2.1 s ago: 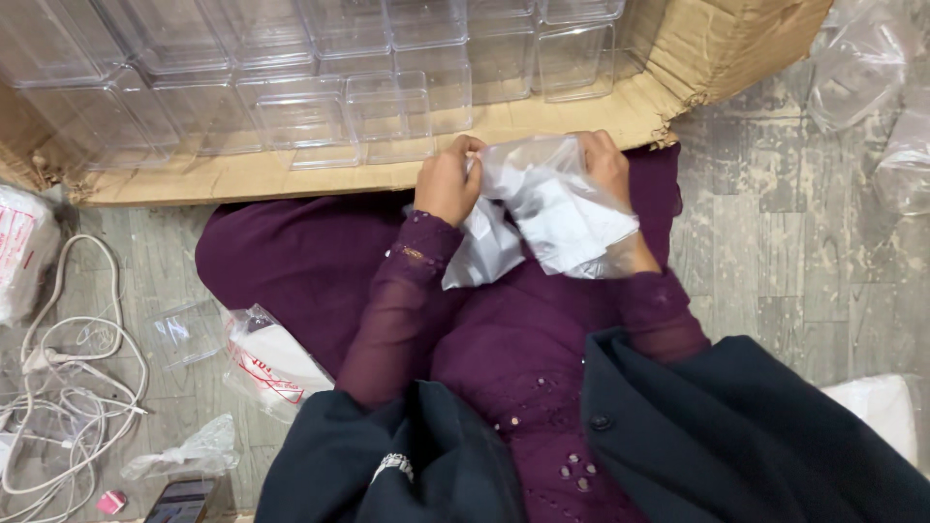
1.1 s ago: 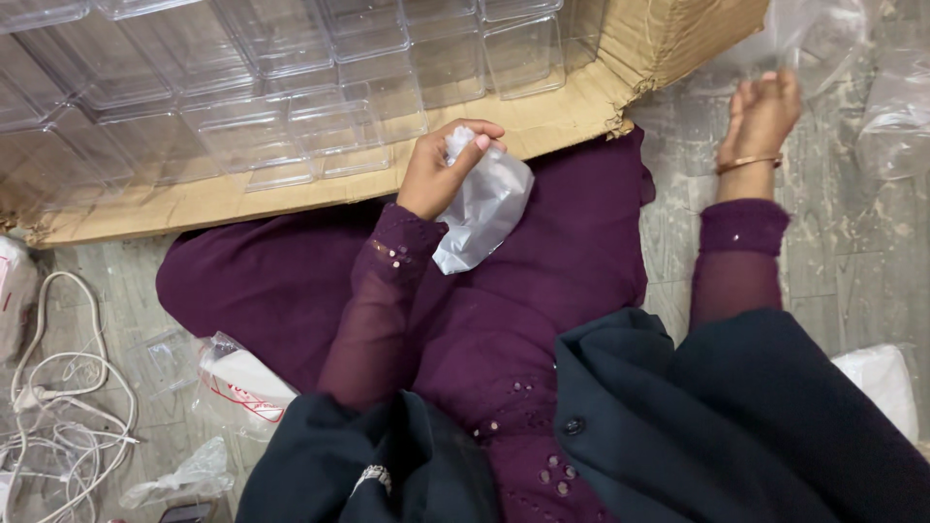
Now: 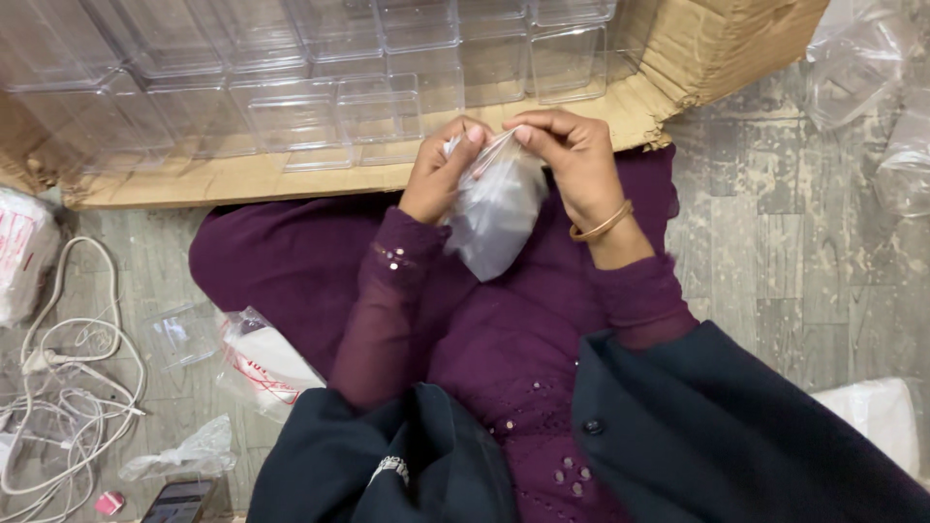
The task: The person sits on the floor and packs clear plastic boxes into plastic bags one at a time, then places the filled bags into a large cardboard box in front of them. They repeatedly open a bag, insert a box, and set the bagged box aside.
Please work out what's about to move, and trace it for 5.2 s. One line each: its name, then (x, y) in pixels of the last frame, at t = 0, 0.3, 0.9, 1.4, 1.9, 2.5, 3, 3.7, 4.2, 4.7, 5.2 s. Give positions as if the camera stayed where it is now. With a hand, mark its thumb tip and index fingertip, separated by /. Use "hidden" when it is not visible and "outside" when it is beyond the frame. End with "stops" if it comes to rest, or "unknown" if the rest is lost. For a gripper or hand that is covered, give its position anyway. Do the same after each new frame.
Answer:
bunch of white plastic bags: (491, 215) (434, 226) (388, 212) (432, 230) (437, 249) (354, 215) (380, 223) (389, 215) (404, 200) (417, 196) (389, 232)
clear plastic bag: (506, 182) (469, 222) (467, 193) (498, 215) (490, 223) (680, 189) (704, 181) hidden hidden hidden hidden
clear plastic box: (301, 131) (301, 131) (301, 131) (301, 131) (301, 131) (310, 116) (354, 118) stops
left hand: (477, 130)/(487, 144) (407, 135)/(422, 145) (365, 120)/(355, 103) (402, 141)/(409, 123) (427, 147)/(428, 143) (284, 114)/(241, 84) (337, 129)/(312, 115) (344, 127)/(323, 114) (364, 110)/(343, 99) (373, 107)/(352, 98) (358, 131)/(343, 115)
right hand: (519, 131)/(511, 126) (489, 146)/(489, 167) (447, 86)/(439, 81) (510, 139)/(503, 105) (505, 147)/(488, 146) (772, 165)/(752, 165) (719, 194)/(726, 210) (574, 166)/(568, 165) (424, 177)/(435, 154) (462, 179)/(501, 173) (436, 239)/(457, 235)

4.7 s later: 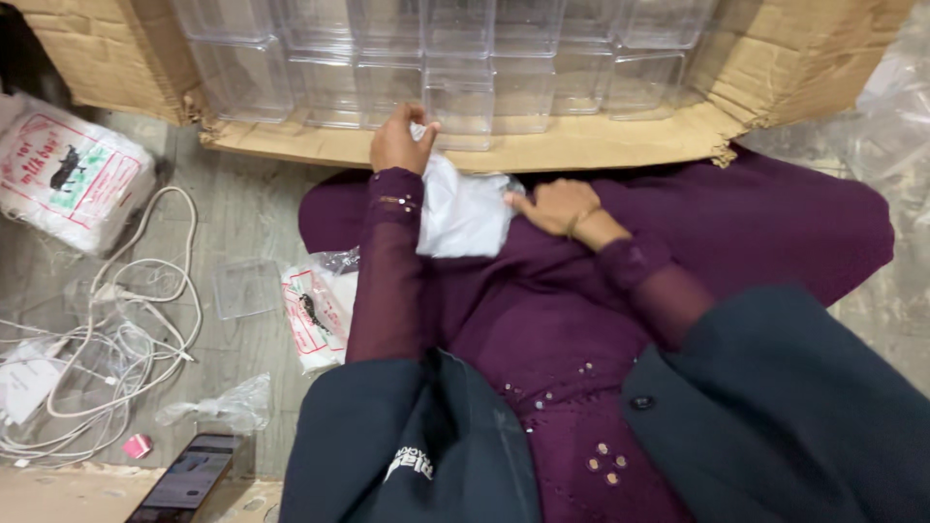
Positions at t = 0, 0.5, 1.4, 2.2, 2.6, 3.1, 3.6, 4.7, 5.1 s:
bunch of white plastic bags: (462, 212) (429, 242) (459, 298) (420, 272) (458, 251) (474, 265) (476, 276) (477, 281) (451, 265)
clear plastic box: hidden hidden (751, 53) (729, 48) (620, 117) (504, 164) (518, 176) (528, 167) (554, 143)
left hand: (437, 127)/(419, 116) (418, 146)/(406, 130) (446, 209)/(440, 192) (369, 177)/(357, 166) (415, 152)/(423, 145) (428, 146)/(479, 133) (462, 143)/(513, 159) (493, 151)/(515, 170) (443, 160)/(430, 144)
right hand: (509, 200)/(544, 202) (476, 253)/(493, 253) (722, 72)/(789, 36) (701, 72)/(757, 27) (650, 119)/(651, 93) (532, 132)/(516, 132) (554, 183)/(557, 152) (514, 247)/(536, 127) (516, 188)/(592, 106)

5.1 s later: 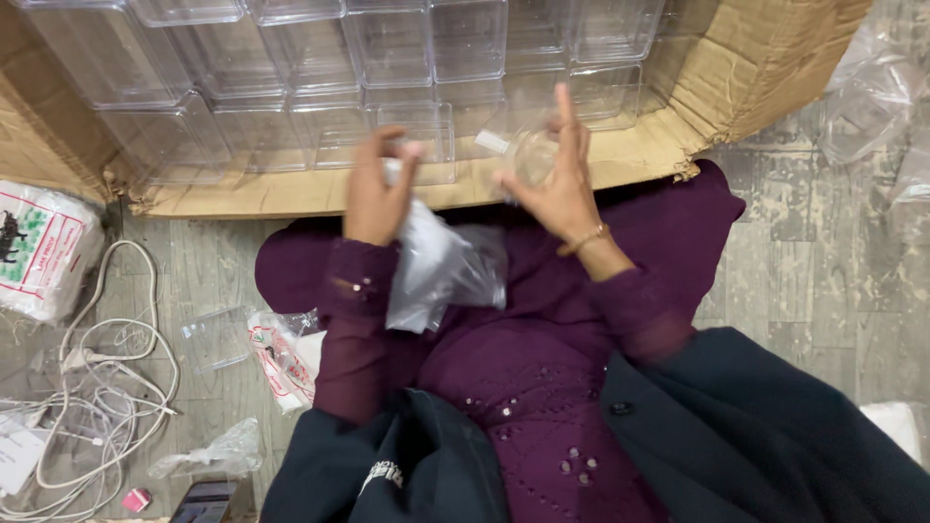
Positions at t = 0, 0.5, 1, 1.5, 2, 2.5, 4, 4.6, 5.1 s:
bunch of white plastic bags: (433, 266) (418, 264) (418, 260) (464, 252) (448, 273) (446, 266) (467, 281) (453, 260) (449, 265)
clear plastic box: (520, 157) (487, 133) stops
clear plastic box: hidden hidden outside (595, 113) (484, 180) (475, 178) (502, 180) (603, 110) (555, 106)
left hand: (412, 158)/(397, 140) (367, 160)/(355, 142) (363, 155)/(354, 139) (456, 139)/(477, 125) (435, 178)/(449, 128) (404, 147)/(459, 130) (465, 149)/(495, 139) (479, 162)/(484, 161) (466, 171)/(467, 169)
right hand: (492, 183)/(564, 88) (674, 34)/outside outside (664, 93)/(665, 53) (525, 148)/(528, 153) (545, 179)/(570, 145) (506, 240)/(515, 114) (562, 124)/(652, 73) outside

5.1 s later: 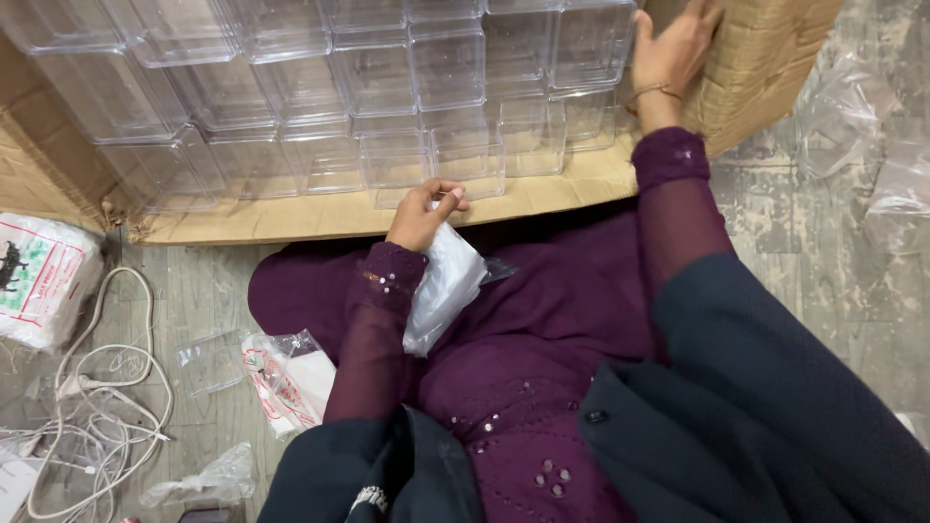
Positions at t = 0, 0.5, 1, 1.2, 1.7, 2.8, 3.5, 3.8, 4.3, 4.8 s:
bunch of white plastic bags: (443, 285) (444, 281) (473, 278) (468, 278) (420, 304) (465, 309) (469, 314) (465, 317) (457, 319) (454, 313)
clear plastic box: hidden hidden (542, 153) (498, 159) (416, 193) (498, 194) (505, 199) (529, 190) (538, 159) (538, 159)
left hand: (458, 193)/(460, 191) (452, 187)/(459, 187) (465, 160)/(492, 156) (438, 163)/(473, 147) (346, 212)/(414, 154) (465, 210)/(477, 158) (485, 215)/(488, 159) (491, 222)/(494, 174) (491, 244)/(506, 226) (477, 232)/(493, 218)

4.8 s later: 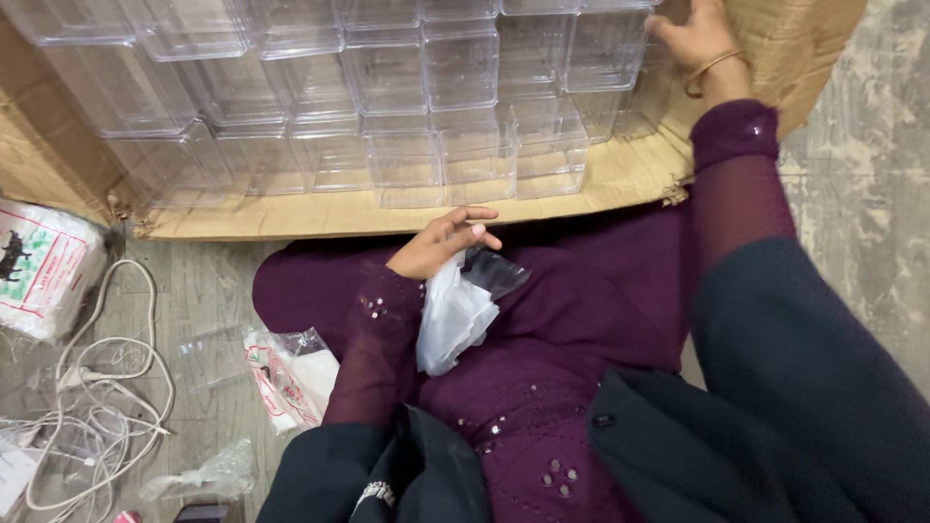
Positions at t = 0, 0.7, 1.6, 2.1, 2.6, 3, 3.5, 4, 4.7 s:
bunch of white plastic bags: (455, 311) (478, 293) (463, 301) (459, 304) (459, 307) (465, 304) (462, 301) (463, 295) (453, 293)
clear plastic box: (668, 36) (512, 172) (605, 156) (624, 126) (619, 123) (606, 125) stops
clear plastic box: hidden hidden hidden hidden hidden hidden hidden (664, 84) (676, 123)
left hand: (481, 230)/(496, 216) (446, 172)/(495, 163) (475, 196)/(474, 186) (468, 209)/(473, 205) (468, 210)/(472, 204) (478, 207)/(482, 201) (477, 205)/(482, 200) (464, 199)/(470, 188) (447, 194)/(458, 187)
right hand: (652, 17)/outside (559, 180)/(555, 133) (573, 186)/(651, 106) (599, 133)/(662, 75) (588, 140)/(642, 80) (588, 135)/(633, 80) (600, 137)/(636, 80) (643, 68)/(654, 48) (686, 110)/(674, 74)

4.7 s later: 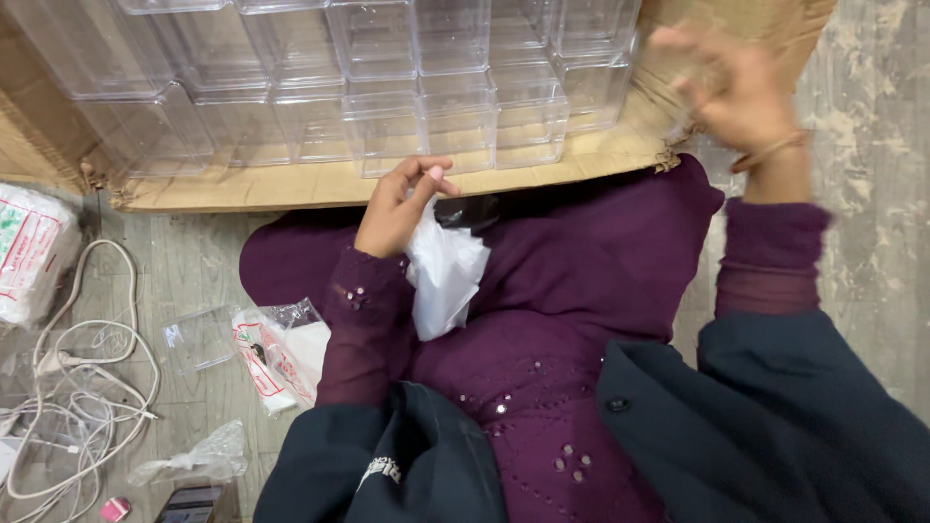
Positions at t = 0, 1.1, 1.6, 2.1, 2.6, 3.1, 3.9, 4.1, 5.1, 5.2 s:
bunch of white plastic bags: (445, 273) (512, 233) (484, 264) (422, 228) (505, 247) (527, 234) (346, 221) (288, 256) (466, 248) (464, 246)
clear plastic bag: hidden (548, 213) (518, 240) (591, 167) (602, 160) (624, 239) (831, 69) hidden hidden hidden
clear plastic box: (668, 94) (594, 109) (594, 109) (582, 109) (617, 141) (632, 204) (832, 66) hidden hidden hidden
left hand: (437, 171)/(447, 164) (524, 151)/(518, 147) (493, 142)/(496, 172) (534, 114)/(540, 87) (526, 159)/(530, 150) (574, 143)/(567, 133) (307, 127)/(329, 132) (262, 161)/(285, 169) (459, 157)/(465, 151) (463, 158)/(464, 153)
right hand: (678, 80)/(666, 43) (558, 172)/(561, 164) (586, 163)/(582, 194) (626, 107)/(616, 77) (609, 168)/(613, 156) (666, 194)/(634, 182) (807, 155)/(783, 142) (799, 161)/(758, 142) (486, 167)/(489, 161) (493, 166)/(491, 161)

